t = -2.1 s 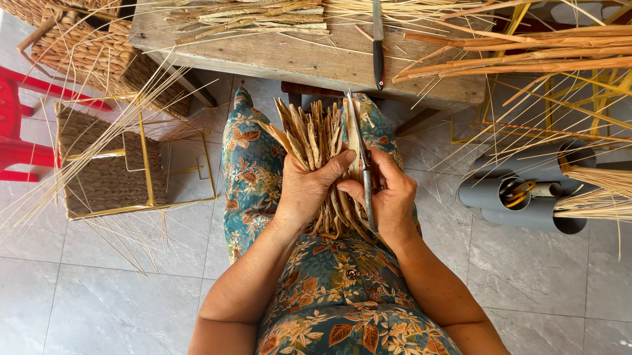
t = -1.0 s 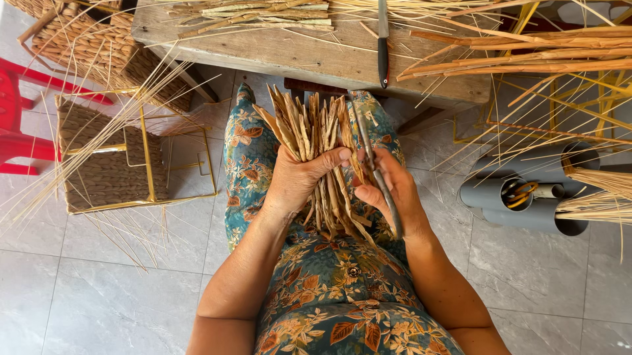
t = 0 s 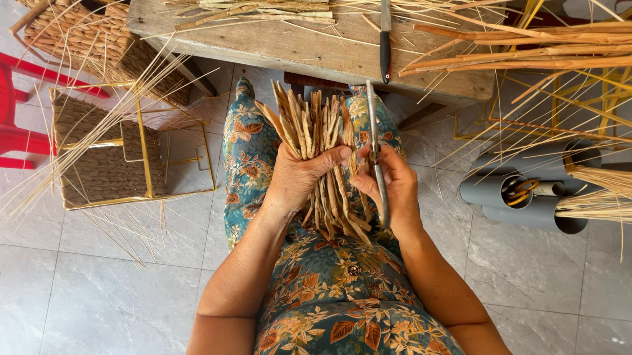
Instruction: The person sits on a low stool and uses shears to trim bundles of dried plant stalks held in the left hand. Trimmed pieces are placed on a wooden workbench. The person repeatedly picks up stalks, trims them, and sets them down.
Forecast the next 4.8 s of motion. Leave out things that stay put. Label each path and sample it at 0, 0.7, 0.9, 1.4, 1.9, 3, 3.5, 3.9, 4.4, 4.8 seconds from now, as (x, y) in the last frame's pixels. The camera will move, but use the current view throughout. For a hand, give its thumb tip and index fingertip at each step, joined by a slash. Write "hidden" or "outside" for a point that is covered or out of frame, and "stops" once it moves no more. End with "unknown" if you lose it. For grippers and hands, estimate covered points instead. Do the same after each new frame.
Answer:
large metal shears: (376, 158) (402, 132) (381, 134) (434, 117) (421, 128) (415, 110) (410, 106) (395, 94) (390, 96) (398, 99)
bundle of pointed dried stalks: (320, 160) (180, 93) (198, 77) (332, 154) outside (380, 6) (381, 1) outside stops
left hand: (345, 151)/(341, 140) (216, 71)/(211, 61) (232, 83)/(195, 45) (366, 164)/(375, 106) outside (392, 48)/(433, 14) (396, 60)/(436, 15) (378, 76)/(421, 11) (277, 7)/(279, 6) outside
right hand: (352, 178)/(361, 156) (377, 144)/(384, 126) (360, 153)/(366, 130) (396, 137)/(413, 105) (409, 125)/(408, 113) (398, 110)/(402, 101) (399, 94)/(410, 89) (383, 97)/(386, 86) (376, 99)/(380, 87) (378, 103)/(389, 87)

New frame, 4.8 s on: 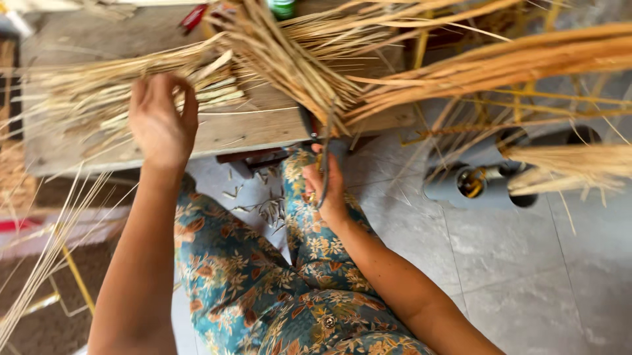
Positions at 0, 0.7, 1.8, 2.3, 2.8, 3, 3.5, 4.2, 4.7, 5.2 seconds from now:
large metal shears: (325, 158) (340, 176) (325, 184) (327, 189) (336, 189) (322, 203) (297, 227) (286, 234) (301, 229) (301, 225)
single dried stalk with curled end: (205, 72) (304, 222) (300, 224) (300, 230) (314, 238) (304, 252) (261, 234) (272, 234) (277, 238) (285, 250)
left hand: (190, 92)/(186, 95) (322, 266)/(317, 257) (291, 257)/(284, 234) (289, 255)/(282, 227) (283, 255)/(269, 221) (301, 258)/(295, 234) (258, 232)/(257, 226) (271, 240)/(271, 239) (273, 240)/(274, 236) (266, 245)/(275, 228)
right hand: (306, 169)/(312, 148) (312, 204)/(323, 166) (298, 213)/(304, 176) (301, 218)/(305, 179) (307, 229)/(314, 187) (301, 241)/(301, 198) (287, 269)/(288, 215) (276, 275)/(282, 222) (285, 265)/(287, 226) (299, 268)/(282, 226)

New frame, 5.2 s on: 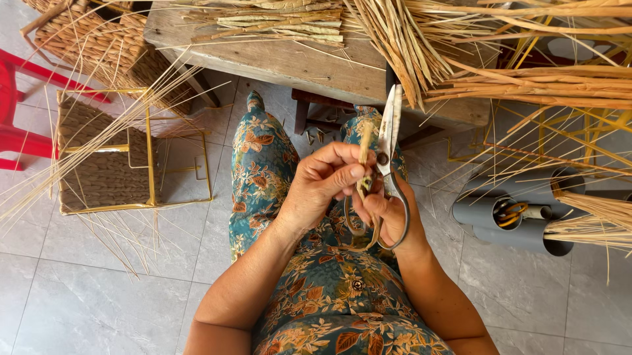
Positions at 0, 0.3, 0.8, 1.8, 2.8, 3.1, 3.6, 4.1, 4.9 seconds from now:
large metal shears: (384, 168) (382, 175) (371, 174) (380, 142) (372, 140) (382, 148) (386, 175) stops
single dried stalk with curled end: (364, 182) (364, 175) (362, 177) (284, 78) (288, 17) (317, 96) (341, 163) (343, 171) (342, 172)
single pale flat dried stalk: hidden hidden hidden hidden outside (342, 91) (362, 173) (372, 181) (371, 182)
left hand: (356, 167)/(366, 157) (357, 162)/(357, 158) (358, 166)/(353, 163) (304, 51)/(297, 51) outside (341, 92)/(338, 91) (366, 162)/(363, 159) (370, 172)/(369, 171) (371, 175)/(369, 176)
right hand: (372, 201)/(360, 166) (366, 200)/(366, 161) (357, 202)/(361, 168) (364, 152)/(365, 143) (357, 151)/(359, 137) (361, 165)/(372, 132) (362, 205)/(381, 156) (360, 205)/(383, 162) (362, 212)/(386, 160)

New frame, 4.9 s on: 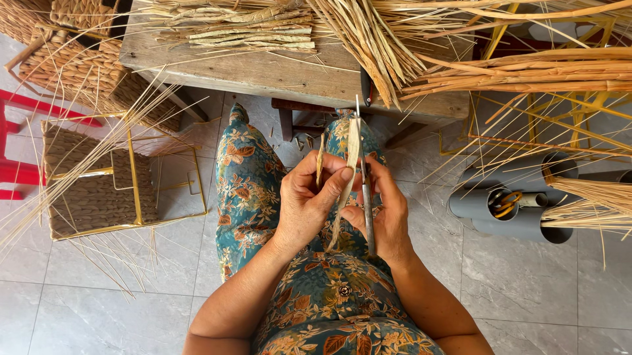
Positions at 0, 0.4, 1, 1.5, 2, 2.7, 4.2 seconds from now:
large metal shears: (364, 176) (365, 177) (373, 155) (344, 158) (341, 143) (348, 107) (359, 107)
single dried stalk with curled end: (319, 173) (322, 174) (315, 156) (289, 140) (291, 133) (278, 108) hidden
single pale flat dried stalk: (348, 180) (352, 180) (348, 171) (328, 154) (331, 146) (320, 126) hidden
left hand: (346, 173)/(345, 174) (351, 175)/(349, 175) (341, 160)/(345, 148) (321, 142)/(318, 133) (324, 134)/(323, 130) (294, 82)/(296, 83) (272, 47)/(272, 40)
right hand: (340, 210)/(362, 158) (341, 205)/(362, 162) (345, 186)/(352, 151) (332, 183)/(330, 141) (326, 168)/(332, 131) (333, 122)/(332, 110) (348, 118)/(342, 107)

